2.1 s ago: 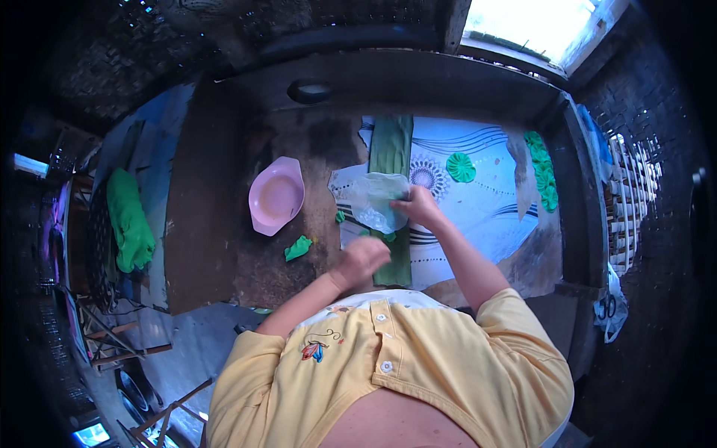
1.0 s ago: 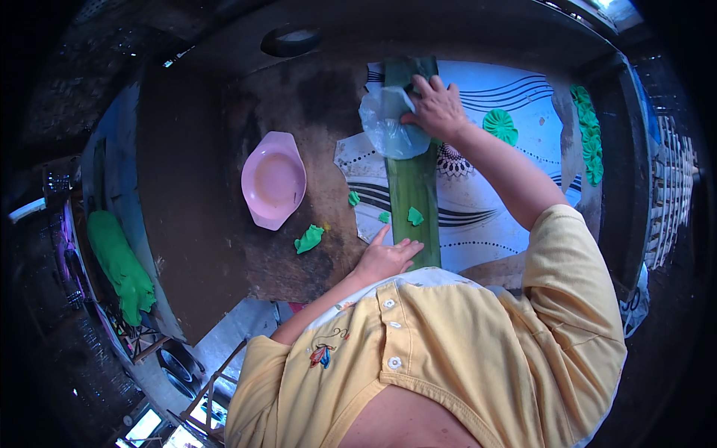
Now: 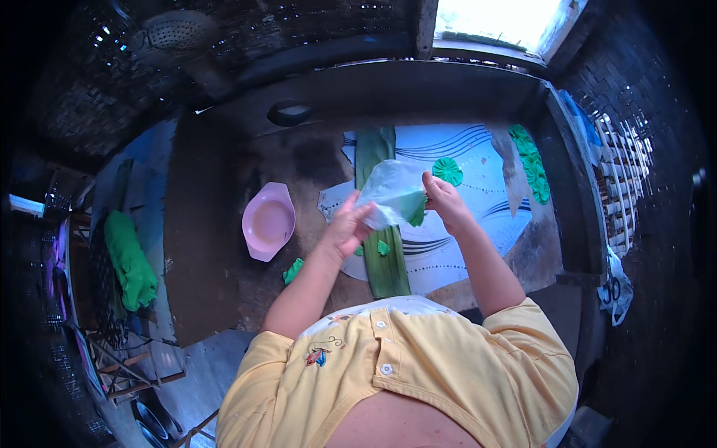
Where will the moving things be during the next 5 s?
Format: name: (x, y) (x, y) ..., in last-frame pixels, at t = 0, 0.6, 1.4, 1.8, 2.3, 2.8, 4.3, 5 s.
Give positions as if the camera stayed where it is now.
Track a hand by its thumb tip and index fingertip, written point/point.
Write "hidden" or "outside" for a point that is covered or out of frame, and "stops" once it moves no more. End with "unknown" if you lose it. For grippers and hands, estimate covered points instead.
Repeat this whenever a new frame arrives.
round clear plastic sheet: (391, 193) (342, 181) stops
small pleated green dough piece: (416, 211) (397, 206) (368, 200) (357, 197) (355, 197) (371, 199) (375, 242) (374, 240)
left hand: (369, 204)/(361, 192) (372, 215)/(352, 180) (357, 216)/(342, 195) (348, 208)/(330, 188) (348, 207)/(329, 189) (362, 216)/(344, 191) (356, 206)/(380, 236) (346, 207)/(373, 229)
right hand: (427, 172)/(416, 191) (369, 212)/(372, 195) (354, 252)/(357, 204) (364, 260)/(357, 225) (374, 249)/(362, 215) (362, 245)/(363, 197) (378, 226)/(375, 204) (383, 223)/(377, 214)

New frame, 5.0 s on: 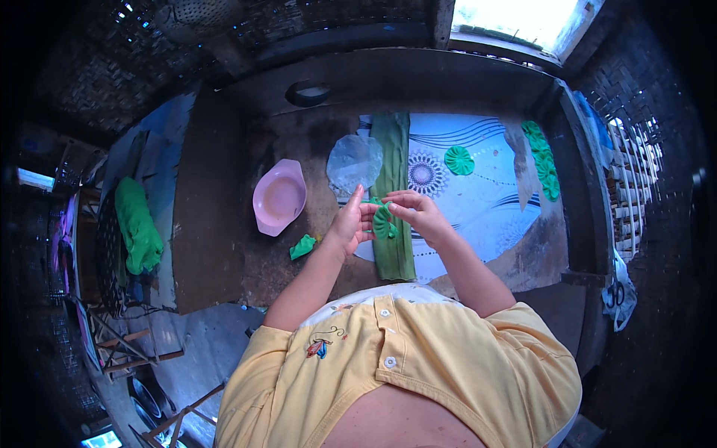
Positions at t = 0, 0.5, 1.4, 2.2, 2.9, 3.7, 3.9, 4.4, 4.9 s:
small pleated green dough piece: (383, 220) (379, 209) (370, 202) (368, 202) (368, 203) (372, 203) (375, 203) (366, 203) (355, 196)
left hand: (357, 185)/(383, 210) (348, 183)/(374, 197) (377, 213)/(365, 193) (354, 191)/(357, 189) (370, 206)/(367, 195) (373, 209)/(365, 194) (373, 207)/(363, 192) (375, 211)/(366, 194) (334, 190)/(348, 188)
right hand: (392, 203)/(387, 195) (391, 209)/(381, 201) (396, 203)/(391, 193) (387, 200)/(385, 200) (387, 213)/(372, 193) (383, 208)/(366, 171) (382, 207)/(367, 170) (379, 210)/(363, 175) (379, 222)/(371, 185)

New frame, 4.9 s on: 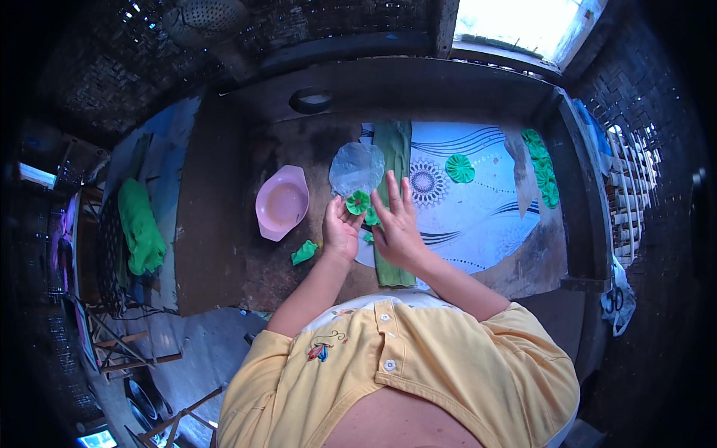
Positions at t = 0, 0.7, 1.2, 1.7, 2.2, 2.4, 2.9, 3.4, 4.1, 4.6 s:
small pleated green dough piece: (357, 203) (385, 187) hidden hidden hidden hidden hidden hidden hidden hidden
large green dough rosette: (459, 169) (459, 169) (459, 169) (459, 166) (381, 181) (335, 219) (335, 221) (336, 228) (333, 228) (340, 227)
left hand: (336, 197)/(350, 195) (332, 195)/(353, 189) (344, 193)/(361, 191) (342, 194)/(360, 193) (323, 175)/(341, 175) (312, 172)/(336, 165) (309, 173)/(335, 159) (316, 171)/(346, 149) (312, 172)/(338, 148) (302, 176)/(316, 142)
right hand: (380, 229)/(373, 192) (394, 188)/(390, 180) (470, 184)/(463, 165) (466, 181)/(458, 168) (403, 207)/(391, 190) (377, 231)/(353, 216) (376, 235)/(346, 222) (383, 233)/(354, 224) (379, 235)/(359, 221) (385, 221)/(375, 210)

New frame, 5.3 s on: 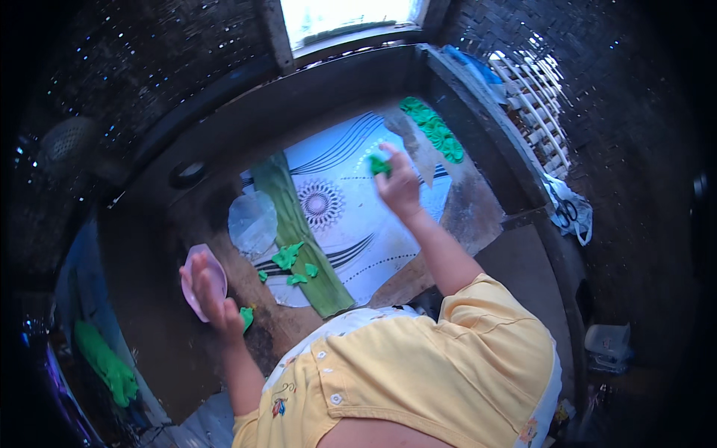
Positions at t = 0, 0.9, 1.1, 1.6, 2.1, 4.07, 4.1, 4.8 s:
green dough lump: (245, 318) (245, 318) (246, 317) (247, 313) (277, 312) (229, 349) (229, 350) (182, 301)
ragged green dough strip: (288, 255) (288, 255) (288, 255) (284, 258) (281, 285) hidden hidden hidden
left hand: (226, 301)/(205, 267) (247, 306)/(241, 294) (267, 314)/(251, 300) (257, 321)/(240, 313) (285, 319)/(271, 307) (203, 338)/(220, 334) (201, 341)/(220, 337) (158, 333)/(165, 294)
right hand: (386, 173)/(386, 147) (363, 213)/(360, 204) (317, 270)/(312, 264) (302, 273)/(297, 271) (295, 278)/(293, 277) (226, 310)/(218, 285) (224, 310)/(215, 285) (223, 238)/(193, 286)

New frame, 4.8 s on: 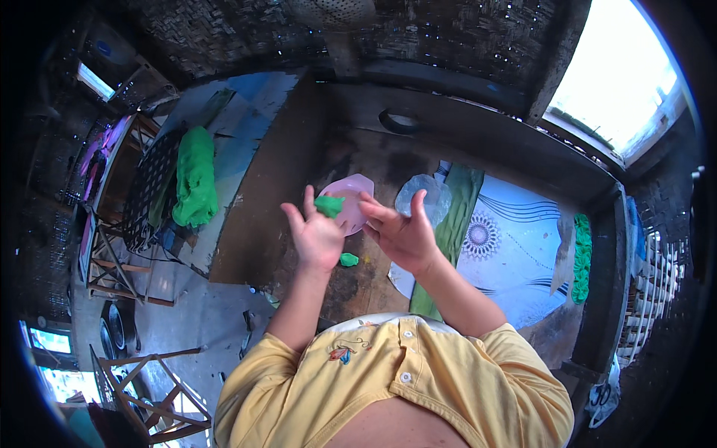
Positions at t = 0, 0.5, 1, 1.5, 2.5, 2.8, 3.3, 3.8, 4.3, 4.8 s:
green dough lump: (329, 205) (324, 173) (228, 221) (240, 215) (342, 174) (323, 185) (400, 216) (314, 186) (314, 181) (323, 190)
left hand: (282, 206)/(315, 185) (272, 200)/(304, 153) (181, 259)/(197, 210) (196, 245)/(218, 202) (300, 189)/(329, 152) (284, 194)/(307, 165) (323, 220)/(348, 173) (249, 193)/(288, 153) (250, 202)/(286, 161) (246, 221)/(282, 148)
right hand: (419, 198)/(359, 206) (339, 234)/(360, 174) (339, 239)/(342, 216) (342, 217)/(350, 201) (328, 249)/(308, 202) (320, 245)/(295, 213) (301, 290)/(280, 197) (369, 228)/(378, 219) (369, 233)/(377, 230) (348, 262)/(349, 210)

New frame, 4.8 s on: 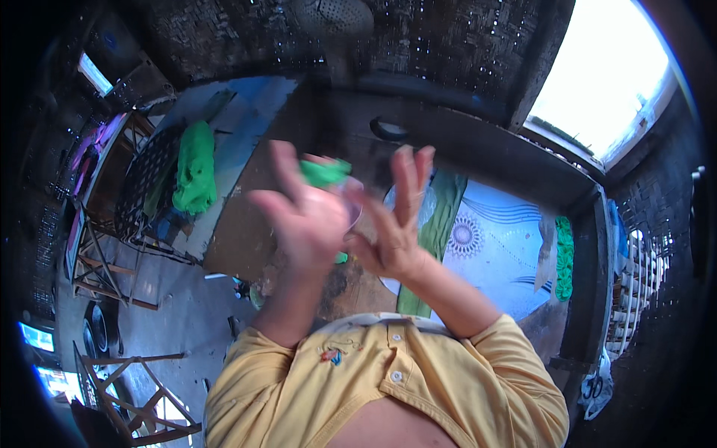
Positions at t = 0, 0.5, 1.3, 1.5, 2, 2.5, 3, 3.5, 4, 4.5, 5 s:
round clear plastic sheet: (419, 205) (419, 205) (419, 205) (419, 205) (419, 205) (419, 205) (419, 205) (411, 202) (440, 222) (422, 258) (415, 258)
green dough lump: (325, 172) (346, 197) (387, 245) (394, 239) (399, 250) (402, 257) (404, 263) (445, 261) (457, 242) (430, 265) hidden
left hand: (255, 193)/(288, 136) (359, 202)/(357, 139) (325, 210)/(361, 140) (353, 197)/(383, 144) (372, 244)/(412, 179) (427, 226)/(458, 218) (405, 211)/(435, 207) (395, 202)/(381, 197) (422, 227)/(416, 220) (394, 316)/(409, 314) (384, 310)/(402, 309)
right hand: (344, 242)/(346, 194) (351, 268)/(350, 160) (366, 283)/(379, 167) (392, 221)/(401, 139) (402, 279)/(399, 190) (381, 353)/(366, 291) (392, 254)/(398, 199) (441, 258)/(443, 254) (448, 244)/(452, 238) (424, 272)/(429, 260) (416, 280)/(427, 260)

